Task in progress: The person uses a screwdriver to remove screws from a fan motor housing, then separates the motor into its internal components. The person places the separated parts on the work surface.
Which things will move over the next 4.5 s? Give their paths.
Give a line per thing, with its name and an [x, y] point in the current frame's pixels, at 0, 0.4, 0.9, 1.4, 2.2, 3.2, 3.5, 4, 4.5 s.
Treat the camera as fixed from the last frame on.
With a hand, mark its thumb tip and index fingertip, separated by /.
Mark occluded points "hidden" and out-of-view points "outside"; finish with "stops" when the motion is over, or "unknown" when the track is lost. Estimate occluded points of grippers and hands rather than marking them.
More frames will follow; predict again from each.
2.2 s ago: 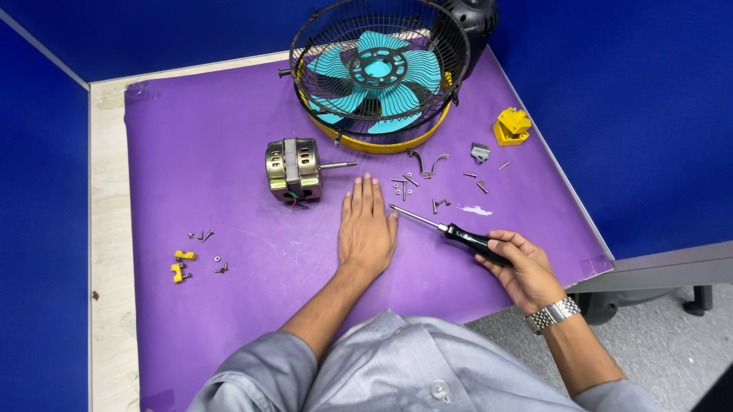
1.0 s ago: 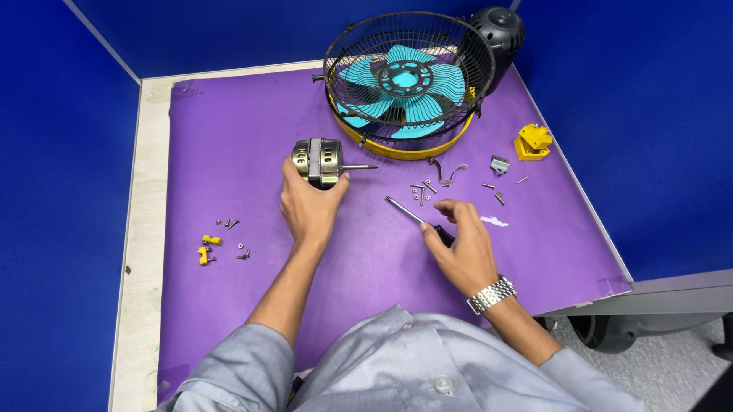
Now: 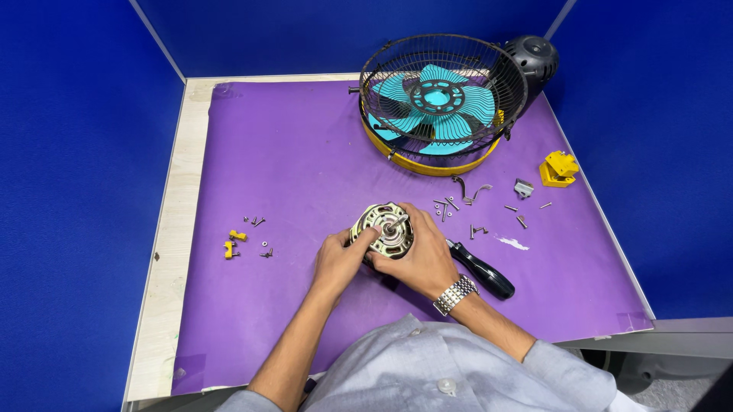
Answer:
brass motor front cover: [385, 230] [381, 231] [385, 227] [419, 189] [383, 184] [364, 172] stops
brass motor rear cover: [355, 240] [359, 253] [362, 256] [370, 260] [370, 262] hidden hidden hidden hidden
stator with copper windings: [369, 244] [367, 248] [367, 250] [377, 236] [373, 235] [374, 231] [375, 230] [376, 232] [371, 234]
rotor with steel shaft: [392, 228] [387, 226] [390, 223] [378, 231] [370, 231] [375, 228] stops
left hand: [374, 230]/[369, 236] [346, 245]/[357, 215] [352, 276]/[355, 223] [364, 264]/[356, 214] [389, 261]/[355, 222] [385, 260]/[345, 220] [385, 261]/[347, 219] stops
right hand: [373, 258]/[401, 204] [371, 258]/[397, 204] [373, 255]/[402, 197] [442, 169]/[417, 176] [408, 180]/[398, 185] [361, 259]/[386, 211] [364, 257]/[387, 212] [365, 258]/[390, 210] [372, 230]/[382, 205]

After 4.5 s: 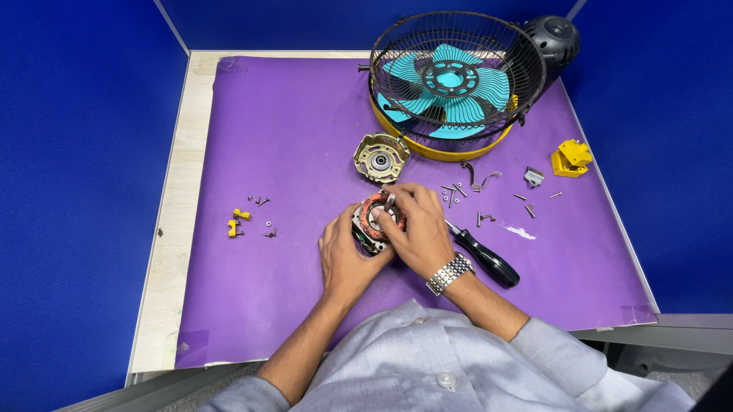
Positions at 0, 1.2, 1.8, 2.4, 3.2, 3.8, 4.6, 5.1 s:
brass motor rear cover: hidden [375, 224] [375, 224] [381, 225] [377, 243] [377, 227] [385, 224] [349, 221]
stator with copper windings: [377, 220] [378, 218] [377, 221] [380, 219] [355, 192] [274, 149] [292, 153] [292, 153]
rotor with steel shaft: [384, 212] [345, 167] [330, 162] [340, 170] stops
left hand: [393, 248]/[359, 206] [392, 244]/[359, 206] [392, 243]/[359, 204] [391, 245]/[356, 205] [374, 228]/[322, 173] [301, 155]/[248, 148] [320, 185]/[275, 171] [330, 227]/[325, 213]
right hand: [378, 216]/[390, 191] [375, 164]/[366, 161] [362, 176]/[362, 165] [372, 246]/[395, 195] [341, 220]/[358, 170] [397, 221]/[405, 205] [408, 222]/[408, 225] [398, 208]/[402, 199]

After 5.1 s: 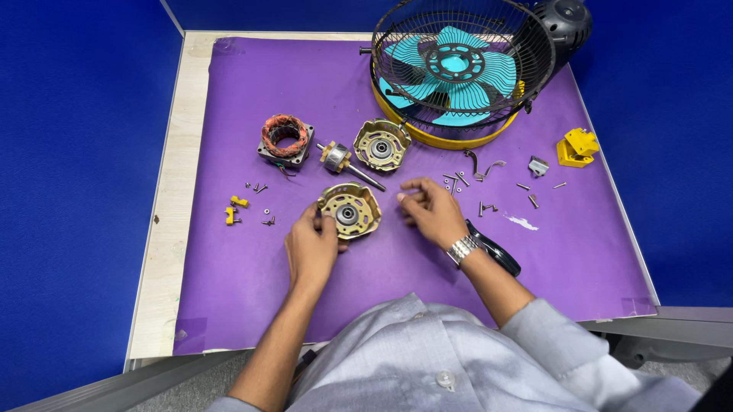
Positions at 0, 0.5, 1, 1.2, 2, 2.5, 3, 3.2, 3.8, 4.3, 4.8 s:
brass motor front cover: [380, 147] [384, 151] [398, 212] [393, 212] [395, 223] stops
brass motor rear cover: [348, 212] [336, 213] [344, 217] [344, 211] [325, 215] stops
stator with copper windings: [285, 140] [285, 140] [285, 140] [285, 140] [285, 140] [285, 140] [285, 140] [285, 140] [292, 143] [299, 126] [403, 208]
left hand: [328, 219]/[323, 204] [312, 214]/[305, 208] [326, 202]/[320, 193] [347, 222]/[335, 203] [383, 263]/[381, 236] [379, 275]/[365, 227] [370, 268]/[357, 229] [363, 264]/[351, 227] [315, 167]/[252, 133] [327, 143]/[295, 128] [413, 237]/[387, 193]
right hand: [398, 200]/[402, 190] [396, 175]/[400, 168] [405, 247]/[413, 235] [401, 257]/[419, 222] [394, 262]/[422, 196] [393, 251]/[421, 198] [397, 252]/[421, 195] [396, 252]/[415, 196] [388, 253]/[415, 201] [384, 254]/[419, 198] [418, 253]/[427, 192]

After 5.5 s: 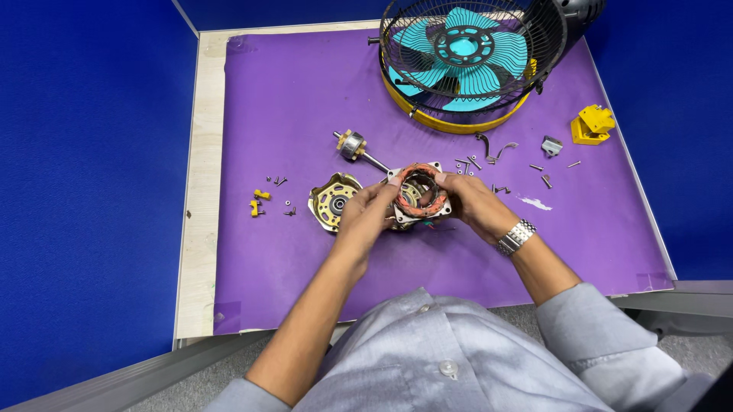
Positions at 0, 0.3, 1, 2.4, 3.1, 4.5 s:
stator with copper windings: [419, 192] [403, 190] [409, 195] [406, 197] stops
left hand: [397, 182]/[394, 186] [388, 183]/[396, 195] [364, 193]/[353, 171] [402, 239]/[371, 186] [409, 229]/[373, 182] [363, 164]/[356, 135]
right hand: [439, 176]/[420, 185] [407, 216]/[424, 172] [395, 221]/[428, 181] [397, 224]/[420, 179] [391, 222]/[421, 185] [393, 229]/[431, 176]

